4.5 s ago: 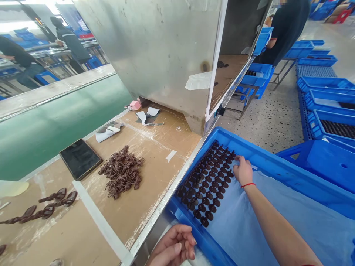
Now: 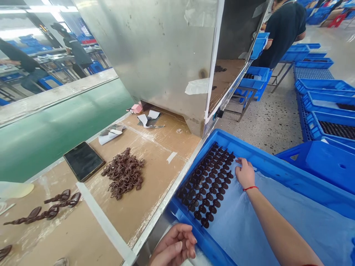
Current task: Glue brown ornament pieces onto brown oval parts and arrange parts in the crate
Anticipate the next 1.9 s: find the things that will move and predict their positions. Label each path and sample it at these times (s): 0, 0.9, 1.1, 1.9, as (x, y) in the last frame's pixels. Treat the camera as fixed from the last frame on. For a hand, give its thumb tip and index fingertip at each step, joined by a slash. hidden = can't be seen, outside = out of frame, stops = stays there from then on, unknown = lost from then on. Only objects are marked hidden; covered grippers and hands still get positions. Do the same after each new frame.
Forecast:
right hand: (234, 160)/(237, 158) (229, 192)/(231, 191) (228, 192)/(230, 192) (229, 173)/(231, 169)

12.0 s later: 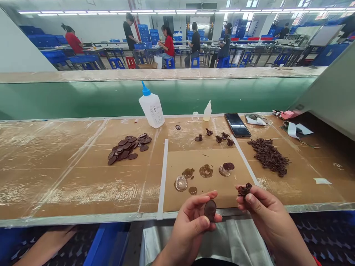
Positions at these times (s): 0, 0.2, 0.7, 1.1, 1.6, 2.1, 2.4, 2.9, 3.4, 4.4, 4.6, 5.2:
brown oval part: (210, 210) (204, 207) (205, 209) (204, 208) (203, 208) stops
brown ornament piece: (244, 191) (247, 182) (230, 160) (229, 162) (228, 162) (227, 162) (227, 162) (228, 162) (227, 161) (228, 161) (227, 161) (232, 160)
left hand: (210, 220)/(207, 201) (205, 214)/(204, 196) (207, 219)/(206, 198) (206, 220)/(204, 198) (206, 220)/(205, 197) (204, 219)/(204, 197) stops
right hand: (245, 194)/(239, 189) (248, 184)/(241, 178) (232, 161)/(231, 164) (230, 163)/(230, 163) (230, 164)/(229, 164) (230, 164)/(229, 164) (230, 163)/(230, 163) (230, 163)/(230, 163) (230, 163)/(230, 163) (230, 163)/(229, 162) (230, 163)/(229, 163) (231, 160)/(233, 161)

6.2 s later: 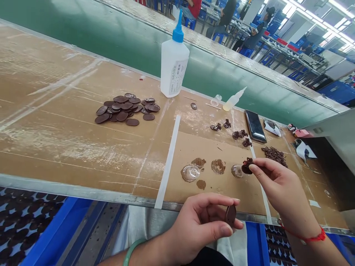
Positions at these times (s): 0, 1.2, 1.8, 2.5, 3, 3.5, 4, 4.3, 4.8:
brown oval part: (231, 215) (230, 216) (263, 227) (307, 257) (314, 252) (310, 250) (316, 256) (319, 261) outside
brown ornament piece: (248, 163) (248, 163) (293, 197) (326, 252) (328, 252) (334, 260) (333, 264) outside outside
left hand: (238, 234)/(235, 204) (239, 236)/(235, 205) (274, 256)/(264, 211) outside/(309, 243) outside/(315, 240) outside/(307, 236) outside/(318, 245) outside/(323, 254) outside
right hand: (250, 165)/(248, 163) (251, 166)/(248, 164) (297, 196)/(274, 190) (334, 255)/(315, 246) (330, 257)/(319, 251) (336, 265)/(324, 255) outside/(324, 260) outside outside

